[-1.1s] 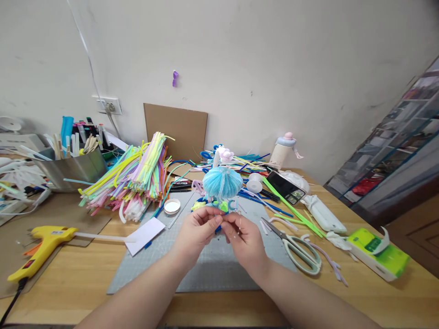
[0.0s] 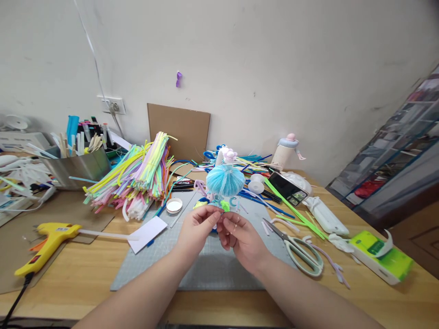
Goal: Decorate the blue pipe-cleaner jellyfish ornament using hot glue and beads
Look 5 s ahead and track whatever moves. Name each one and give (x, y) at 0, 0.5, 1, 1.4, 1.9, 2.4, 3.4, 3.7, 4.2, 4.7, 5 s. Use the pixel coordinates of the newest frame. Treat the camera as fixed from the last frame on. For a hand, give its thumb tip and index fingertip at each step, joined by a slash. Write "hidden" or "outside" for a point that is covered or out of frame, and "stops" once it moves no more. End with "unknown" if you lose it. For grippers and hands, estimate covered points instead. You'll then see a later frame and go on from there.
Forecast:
left hand: (223, 213)/(223, 214) (226, 214)/(220, 215) (227, 216)/(222, 218) (226, 216)/(221, 223) (218, 210)/(216, 208) (220, 216)/(218, 217) (217, 216)/(216, 215) (209, 215)/(210, 214) (208, 217)/(210, 215) (210, 210)/(208, 206) (220, 205)/(217, 204)
right hand: (225, 218)/(220, 222) (224, 217)/(224, 222) (224, 218)/(224, 220) (223, 218)/(222, 221) (221, 220)/(217, 222) (220, 221)/(219, 226) (257, 203)/(249, 215) (258, 203)/(246, 213) (253, 197)/(248, 206) (223, 222)/(226, 223) (220, 226)/(220, 227)

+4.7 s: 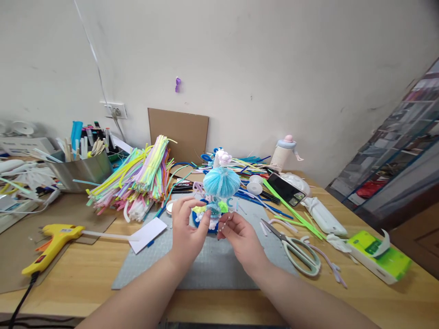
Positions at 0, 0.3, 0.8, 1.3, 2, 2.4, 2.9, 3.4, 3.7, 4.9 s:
blue pipe-cleaner jellyfish ornament: (221, 188) (221, 188) (221, 188) (218, 189) (216, 189) (216, 189) (216, 188) (217, 188) (217, 187) (230, 191)
thin string of small beads: (217, 218) (219, 214) (219, 208) (207, 199) (206, 197) (206, 197) (207, 197) (207, 197) (208, 200) hidden
left hand: (206, 211)/(205, 206) (216, 206)/(213, 205) (211, 200)/(211, 201) (208, 198)/(208, 196) (207, 197)/(207, 194) (205, 197)/(208, 196) (204, 197)/(205, 193) (207, 195)/(206, 192) (208, 198)/(205, 195) (199, 207)/(197, 199)
right hand: (219, 222)/(222, 223) (216, 226)/(217, 227) (230, 216)/(232, 215) (228, 201)/(225, 189) (219, 195)/(214, 185) (219, 195)/(214, 186) (219, 195)/(215, 185) (219, 194)/(217, 184) (219, 194)/(216, 185) (255, 197)/(251, 195)

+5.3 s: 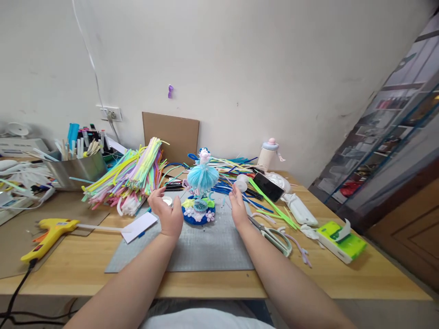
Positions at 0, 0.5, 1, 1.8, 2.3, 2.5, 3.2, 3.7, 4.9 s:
left hand: (177, 197)/(166, 188) (193, 208)/(187, 200) (217, 196)/(227, 191) (231, 192)/(229, 194) (230, 193)/(233, 187) (210, 201)/(216, 197) (212, 213)/(217, 201) (205, 196)/(210, 195) (209, 189)/(215, 182)
right hand: (231, 193)/(233, 182) (222, 221)/(219, 206) (225, 208)/(221, 208) (233, 195)/(233, 194) (231, 195)/(230, 195) (227, 196)/(226, 194) (223, 203)/(226, 194) (222, 195)/(222, 192) (213, 191)/(211, 188)

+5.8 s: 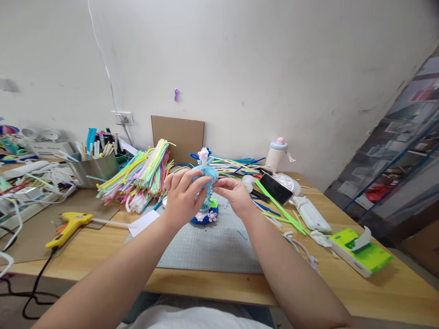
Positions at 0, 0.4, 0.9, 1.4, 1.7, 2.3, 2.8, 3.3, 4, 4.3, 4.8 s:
right hand: (213, 189)/(214, 186) (213, 189)/(211, 189) (214, 185)/(214, 185) (216, 184)/(218, 182) (216, 184)/(217, 181) (211, 192)/(212, 194) (214, 197)/(214, 196) (221, 191)/(220, 190) (218, 193)/(217, 195) (216, 192)/(216, 191) (226, 189)/(227, 187)

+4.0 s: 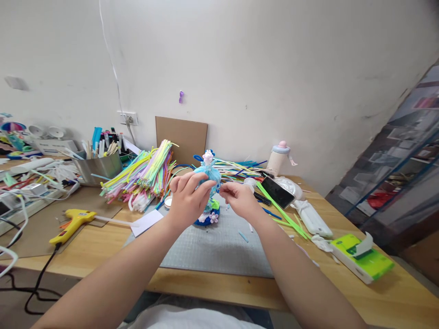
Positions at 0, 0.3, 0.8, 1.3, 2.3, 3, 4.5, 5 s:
blue pipe-cleaner jellyfish ornament: (210, 183) (209, 183) (209, 182) (205, 186) (210, 190) (207, 183) (200, 169) (200, 171)
left hand: (209, 189)/(215, 184) (209, 188)/(214, 183) (209, 191)/(215, 184) (174, 189)/(166, 178) (178, 199)/(187, 199) (181, 194)/(183, 192) (193, 162)/(196, 157) (192, 160)/(200, 156)
right hand: (221, 194)/(220, 196) (219, 193)/(219, 192) (229, 190)/(230, 189) (223, 196)/(225, 194) (218, 200)/(219, 199) (227, 195)/(229, 191) (213, 163)/(208, 155) (212, 163)/(208, 154)

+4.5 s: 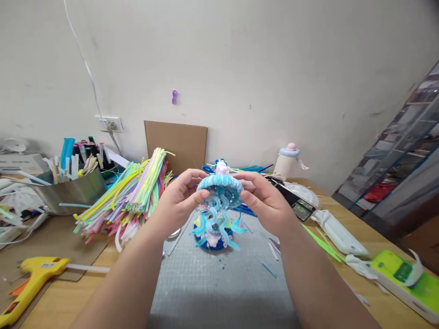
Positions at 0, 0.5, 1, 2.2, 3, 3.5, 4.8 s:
left hand: (211, 191)/(211, 181) (209, 189)/(218, 179) (207, 198)/(215, 176) (205, 203)/(201, 187) (205, 202)/(201, 193) (188, 196)/(181, 190) (182, 182)/(188, 175)
right hand: (242, 193)/(232, 179) (241, 192)/(231, 178) (238, 192)/(229, 180) (230, 197)/(228, 183) (229, 198)/(226, 185) (232, 213)/(224, 197) (281, 178)/(278, 172)

